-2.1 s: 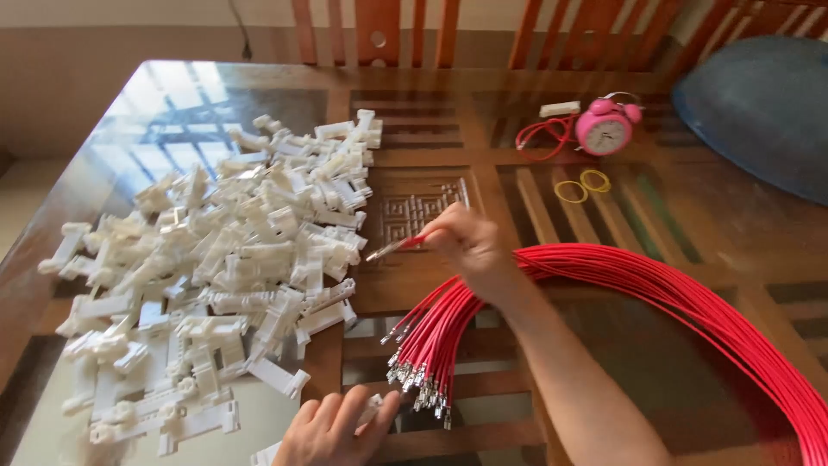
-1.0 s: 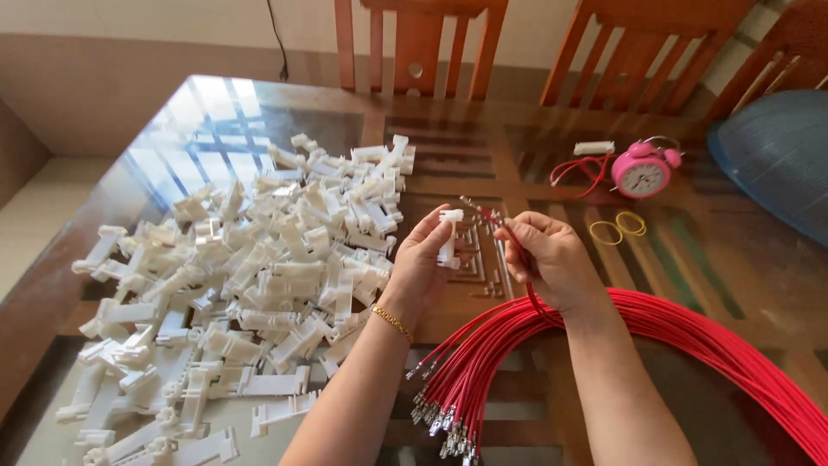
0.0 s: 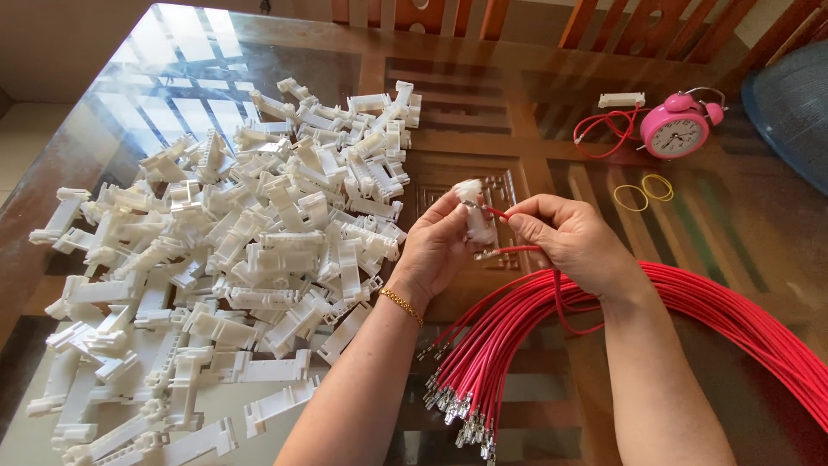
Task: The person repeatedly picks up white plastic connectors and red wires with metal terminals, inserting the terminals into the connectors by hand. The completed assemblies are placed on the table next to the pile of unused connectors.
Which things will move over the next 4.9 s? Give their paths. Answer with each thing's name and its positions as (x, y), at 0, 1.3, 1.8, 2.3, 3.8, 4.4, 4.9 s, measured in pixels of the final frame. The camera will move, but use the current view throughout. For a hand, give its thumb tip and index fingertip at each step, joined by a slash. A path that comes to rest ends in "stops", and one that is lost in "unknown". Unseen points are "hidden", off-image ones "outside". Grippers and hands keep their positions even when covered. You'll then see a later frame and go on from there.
white plastic connector: (475, 214) (472, 206) (471, 207) (472, 208) (455, 191) (520, 178) (452, 210)
white plastic connector: hidden hidden hidden hidden hidden (421, 267) (441, 287)
red wire with metal terminal: (502, 215) (519, 199) (520, 196) (521, 197) (498, 204) (550, 196) (493, 219)
red wire with metal terminal: (520, 249) (517, 240) (519, 232) (517, 236) (460, 258) (496, 208) (482, 240)
left hand: (466, 208)/(471, 185) (475, 218)/(462, 173) (469, 219)/(463, 171) (470, 223)/(467, 168) (439, 188)/(439, 185) (414, 246)/(418, 219) (459, 291)/(428, 260)
right hand: (512, 219)/(506, 224) (525, 206)/(527, 205) (532, 200)/(530, 208) (531, 203)/(529, 208) (477, 256)/(475, 264) (505, 213)/(510, 215) (494, 245)/(495, 239)

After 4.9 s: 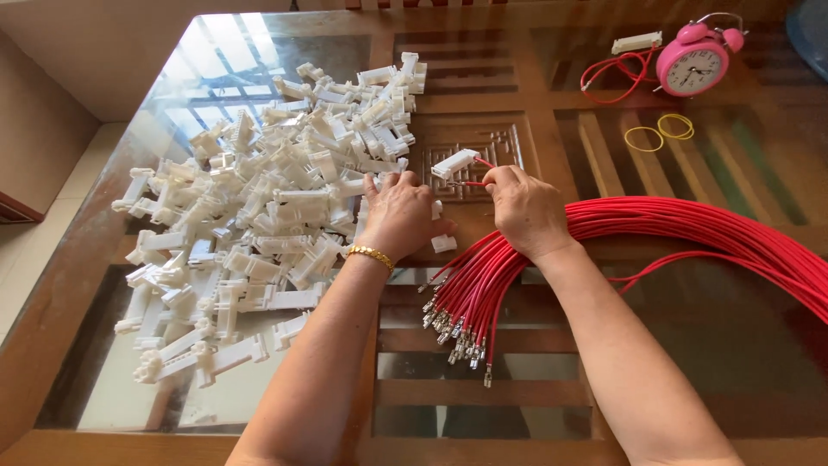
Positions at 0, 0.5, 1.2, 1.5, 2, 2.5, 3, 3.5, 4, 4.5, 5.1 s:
white plastic connector: (454, 163) (454, 165) (459, 157) (458, 154) (456, 157) (438, 170) (454, 163) (440, 170) (440, 170) (440, 170) (546, 83)
white plastic connector: (441, 230) (440, 185) (449, 174) (450, 178) (447, 183) (457, 192) (472, 163) (439, 170) (439, 170) (439, 170) (544, 80)
white plastic connector: hidden hidden hidden hidden hidden hidden hidden hidden (466, 192) (484, 214) (490, 230)
red wire with metal terminal: (486, 163) (506, 174) (476, 157) (462, 156) (468, 158) (449, 167) (475, 162) (469, 171) (469, 171) (520, 208) (695, 183)
red wire with metal terminal: (477, 184) (505, 183) (486, 164) (464, 167) (463, 172) (453, 179) (474, 177) (468, 174) (468, 174) (516, 212) (686, 194)
left hand: (455, 230)/(427, 206) (454, 202)/(437, 166) (445, 181)/(441, 167) (449, 184)/(443, 164) (450, 191)/(439, 164) (466, 196)/(452, 167) (458, 187)/(434, 152) (415, 211)/(412, 209) (466, 208)/(468, 172) (491, 229)/(483, 195) (519, 256)/(497, 208)
right hand: (489, 188)/(490, 182) (491, 183)/(493, 178) (498, 169)/(501, 170) (492, 176)/(495, 176) (488, 178)/(488, 182) (480, 181)/(483, 185) (516, 166)/(513, 146) (473, 248)/(477, 244) (481, 203)/(484, 213) (573, 252)/(580, 221) (740, 256)/(752, 255)

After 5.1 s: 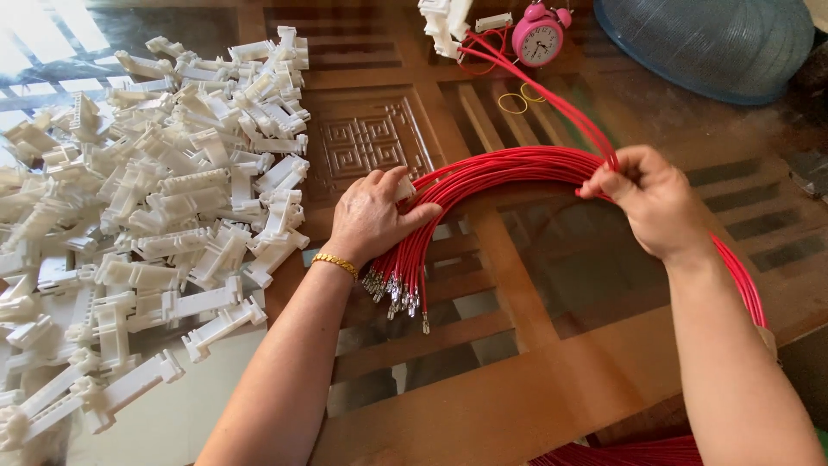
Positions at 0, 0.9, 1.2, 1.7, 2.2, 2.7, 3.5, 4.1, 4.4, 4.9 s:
white plastic connector: (442, 28) (325, 385) stops
white plastic connector: (446, 18) (383, 447) (383, 447) hidden hidden hidden hidden hidden hidden hidden
white plastic connector: (405, 189) (391, 168) (362, 154) (329, 139) (345, 146) (346, 136) (357, 134) (344, 149) stops
red wire with metal terminal: (569, 110) (504, 315) (470, 306) stops
red wire with metal terminal: (567, 116) (518, 337) (498, 348) stops
red wire with metal terminal: hidden hidden hidden (372, 179) (384, 115) (388, 95) (400, 154) (378, 129) (382, 125) (380, 132)
red wire with metal terminal: hidden hidden hidden (372, 182) (384, 117) (389, 97) (400, 155) (413, 144) (426, 143) (416, 148)
left hand: (438, 207)/(407, 169) (415, 197)/(384, 158) (382, 168)/(357, 133) (330, 128)/(344, 150) (333, 137)/(344, 128) (357, 144)/(349, 122) (349, 132)/(348, 133) (341, 133)/(339, 103) (336, 136)/(333, 106) (343, 139)/(341, 109)
right hand: (601, 174)/(608, 172) (556, 325)/(536, 295) (436, 185)/(433, 178) (376, 170)/(376, 169) (394, 120)/(396, 115) (402, 103)/(402, 101) (373, 157)/(374, 131) (386, 131)/(386, 138) (387, 126)/(394, 130) (386, 127)/(396, 144)

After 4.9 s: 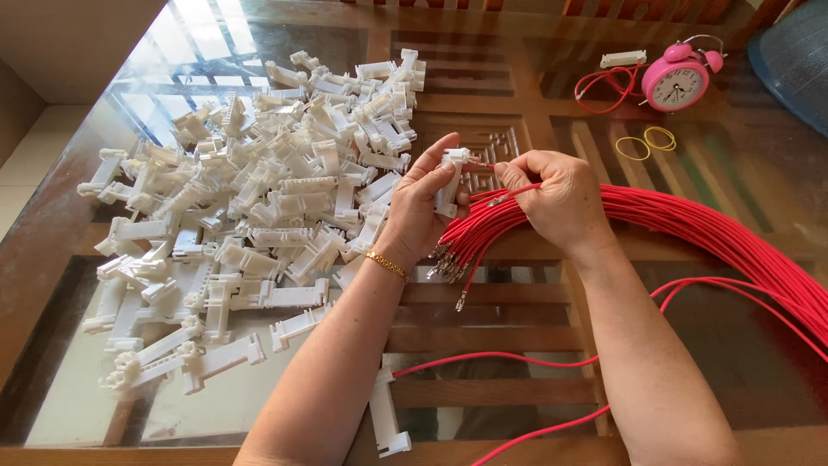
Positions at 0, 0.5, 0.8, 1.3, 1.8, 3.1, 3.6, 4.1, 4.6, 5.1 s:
white plastic connector: (450, 180) (450, 182) (456, 180) (461, 181) (452, 184) (460, 183) (467, 181) (461, 183) (464, 177) (476, 175)
red wire with metal terminal: (525, 189) (516, 189) (518, 190) (525, 185) (543, 178) (522, 190) (531, 184) (529, 184) (528, 185) (522, 187)
left hand: (450, 167)/(453, 137) (454, 169)/(454, 136) (458, 172)/(458, 137) (463, 176)/(464, 141) (446, 163)/(456, 146) (459, 163)/(465, 144) (466, 162)/(470, 141) (459, 160)/(464, 139) (469, 166)/(468, 138) (482, 176)/(476, 138)
right hand: (499, 163)/(504, 181) (498, 169)/(504, 186) (496, 170)/(500, 186) (503, 172)/(507, 186) (516, 169)/(516, 184) (500, 171)/(508, 183) (512, 169)/(518, 185) (499, 174)/(499, 171) (506, 163)/(509, 166) (504, 161)/(508, 166)

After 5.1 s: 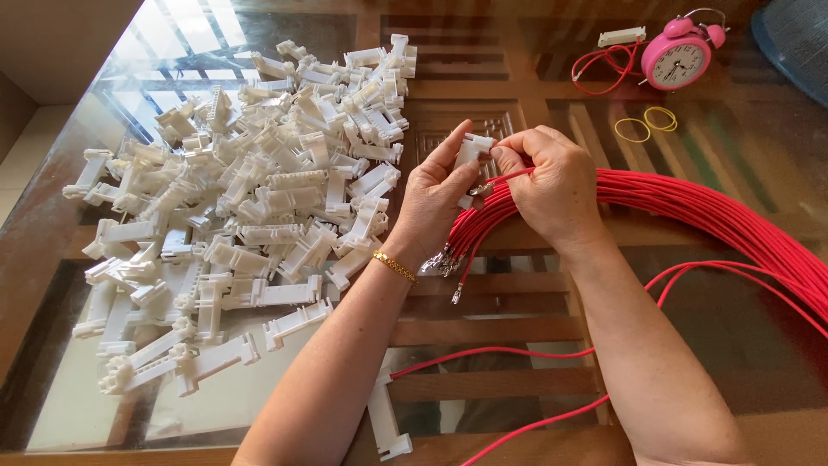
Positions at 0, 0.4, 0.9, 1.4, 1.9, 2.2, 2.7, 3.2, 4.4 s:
white plastic connector: (468, 163) (443, 157) (458, 159) (459, 153) (451, 98) (442, 131) (433, 158) (429, 147) (438, 177)
red wire with metal terminal: (495, 146) (481, 146) (484, 151) (487, 145) (499, 92) (479, 116) (486, 148) (504, 152) (500, 170)
red wire with metal terminal: (516, 173) (513, 166) (511, 180) (513, 176) (509, 98) (504, 140) (523, 180) (583, 326) (543, 303)
left hand: (474, 164)/(467, 124) (446, 155)/(437, 118) (464, 162)/(456, 124) (465, 154)/(454, 117) (461, 158)/(466, 149) (474, 195)/(478, 174) (478, 185)/(454, 142) (459, 170)/(434, 121) (467, 183)/(473, 185)
right hand: (496, 147)/(500, 152) (488, 155)/(493, 149) (487, 151)/(489, 148) (490, 147)/(491, 142) (488, 98)/(495, 92) (480, 124)/(487, 121) (510, 151)/(509, 142) (600, 324)/(514, 313) (675, 199)/(691, 183)

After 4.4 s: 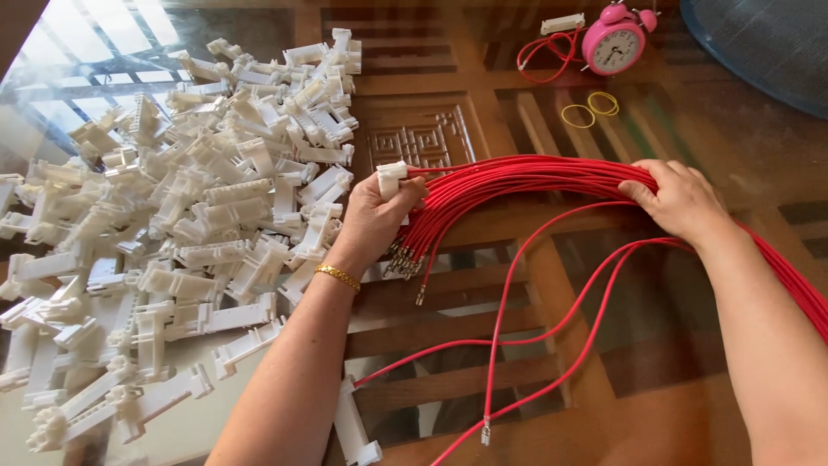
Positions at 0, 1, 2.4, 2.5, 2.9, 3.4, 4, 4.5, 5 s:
white plastic connector: (391, 179) (411, 192) (394, 189) (398, 189) (412, 136) (426, 106) (414, 131) (417, 119) (415, 123)
white plastic connector: hidden hidden hidden hidden hidden (343, 151) (350, 142) (422, 164) (428, 159)
red wire with metal terminal: (453, 167) (468, 191) (457, 165) (452, 165) (446, 128) (479, 117) (463, 129) (472, 126) (488, 138)
pair of red wires with metal terminals: hidden (507, 182) (457, 138) (457, 124) (443, 130) (464, 145) (487, 139) (499, 139) (470, 181)
left hand: (421, 183)/(427, 185) (423, 194)/(435, 179) (412, 128)/(400, 100) (416, 162)/(388, 124) (426, 215)/(421, 211) (368, 165)/(338, 157) (354, 146)/(353, 129) (401, 141)/(410, 125) (410, 161)/(404, 129)
right hand: (622, 182)/(636, 166) (499, 180)/(513, 180) (464, 141)/(463, 142) (467, 136)/(463, 139) (451, 136)/(455, 146) (458, 149)/(460, 148) (487, 145)/(482, 139) (490, 140)/(486, 134) (450, 172)/(444, 157)

